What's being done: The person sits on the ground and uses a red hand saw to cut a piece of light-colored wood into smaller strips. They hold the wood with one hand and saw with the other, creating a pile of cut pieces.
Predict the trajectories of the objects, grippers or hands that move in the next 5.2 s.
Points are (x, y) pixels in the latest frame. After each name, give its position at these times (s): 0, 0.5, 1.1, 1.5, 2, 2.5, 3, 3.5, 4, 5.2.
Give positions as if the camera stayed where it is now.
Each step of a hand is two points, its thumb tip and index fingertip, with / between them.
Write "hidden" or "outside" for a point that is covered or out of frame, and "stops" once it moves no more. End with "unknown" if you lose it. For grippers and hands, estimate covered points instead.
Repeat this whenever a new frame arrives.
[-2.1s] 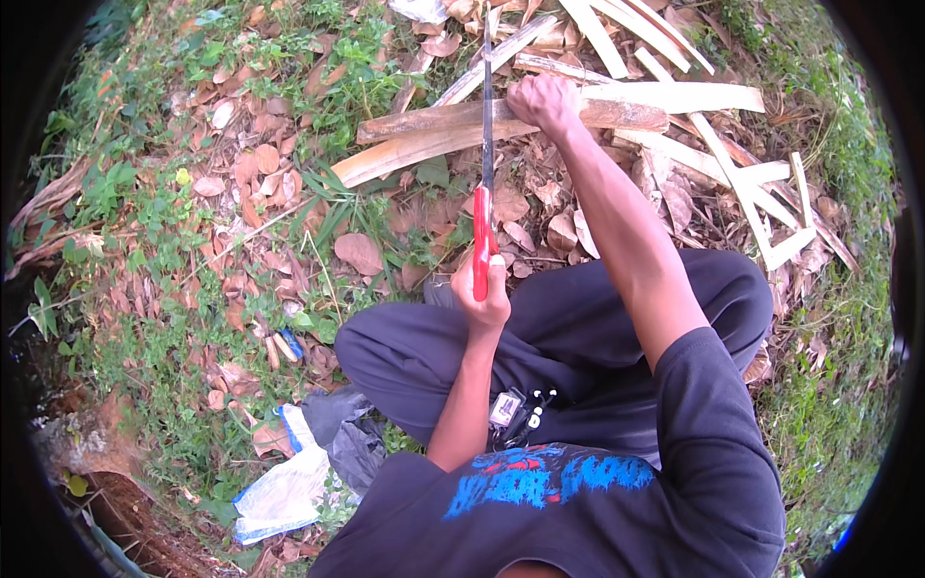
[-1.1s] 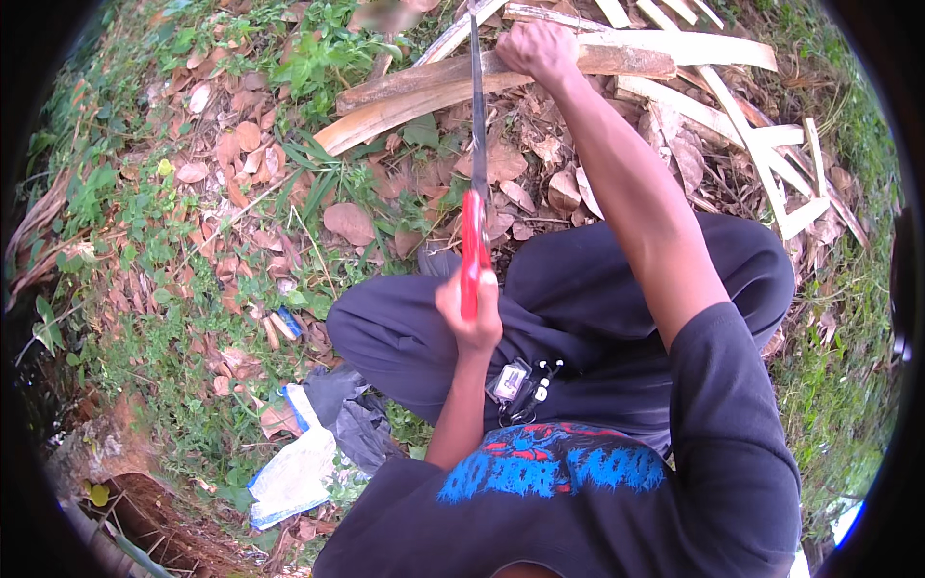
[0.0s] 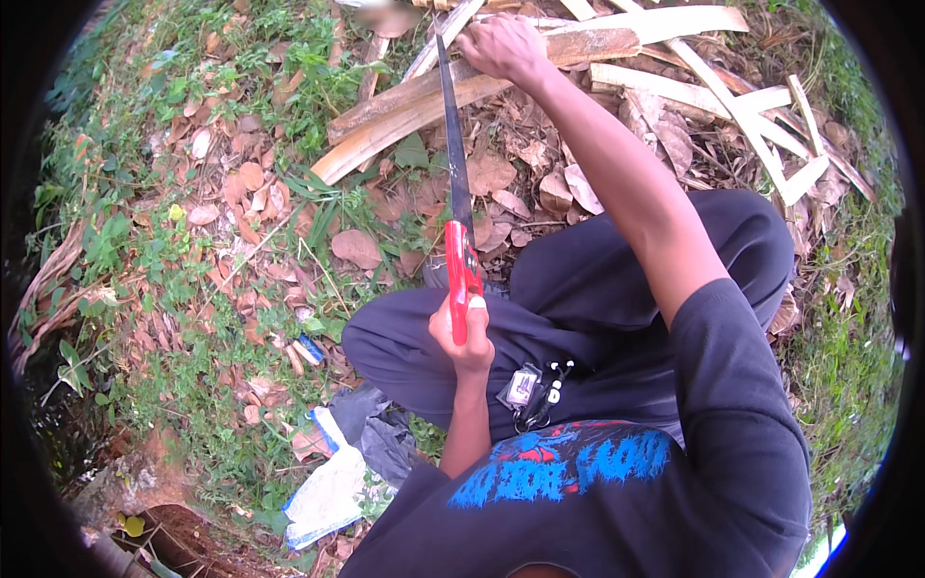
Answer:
red-handled hand saw: (460, 210) (445, 199) (459, 201) (444, 205) (376, 134) (443, 98) (449, 102) stops
left hand: (476, 298)/(483, 300) (454, 298)/(459, 305) (477, 306)/(472, 316) (451, 320)/(453, 326) (373, 222)/(387, 235) (441, 180)/(462, 181) (476, 189)/(493, 191) (466, 172)/(492, 186) (472, 168)/(499, 188) (481, 165)/(506, 186)
right hand: (472, 31)/(489, 27) (483, 74)/(500, 43) (485, 36)/(506, 53) (490, 36)/(505, 53) (491, 41)/(505, 57) (481, 38)/(505, 56) (480, 44)/(506, 54) (484, 37)/(509, 42) (490, 36)/(515, 44) (492, 37)/(514, 39)

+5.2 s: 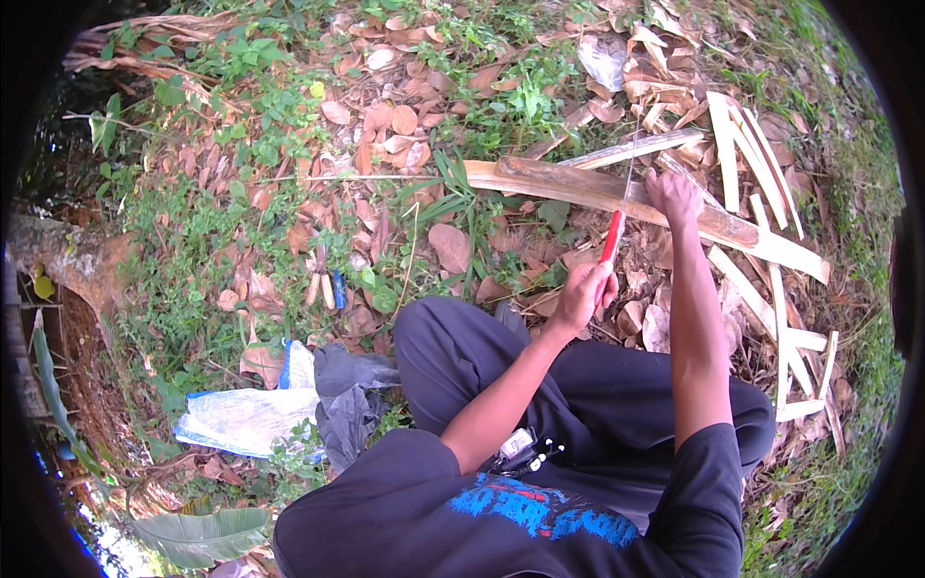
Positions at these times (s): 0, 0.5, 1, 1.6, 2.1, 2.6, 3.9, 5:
red-handled hand saw: (622, 208) (625, 206) (607, 257) (605, 254) (586, 248) (594, 252) (612, 238) (614, 204)
left hand: (610, 262)/(612, 288) (604, 242)/(606, 275) (577, 298)/(577, 337) (559, 319)/(557, 335) (558, 315)/(557, 327) (561, 319)/(562, 322) (592, 311)/(592, 315) (584, 272)/(588, 276)
right hand: (658, 173)/(669, 185) (653, 167)/(663, 184) (652, 171)/(653, 190) (653, 172)/(656, 187) (654, 211)/(666, 188) (658, 215)/(667, 192) (650, 183)/(667, 182) (654, 170)/(661, 193)

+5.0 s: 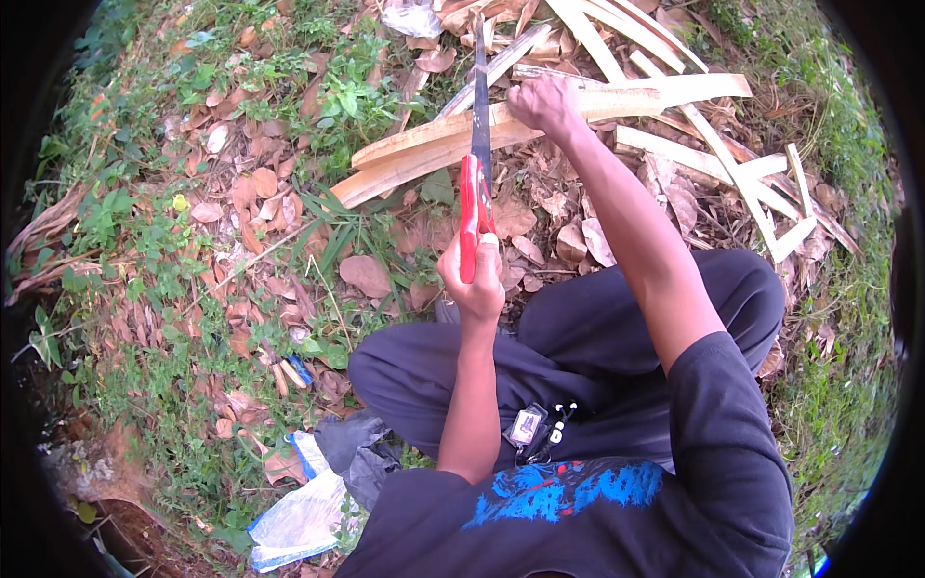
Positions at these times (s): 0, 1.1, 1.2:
red-handled hand saw: (478, 155) (490, 160) (494, 170)
left hand: (485, 241)/(493, 241) (505, 238)/(510, 248) (509, 257)/(514, 265)

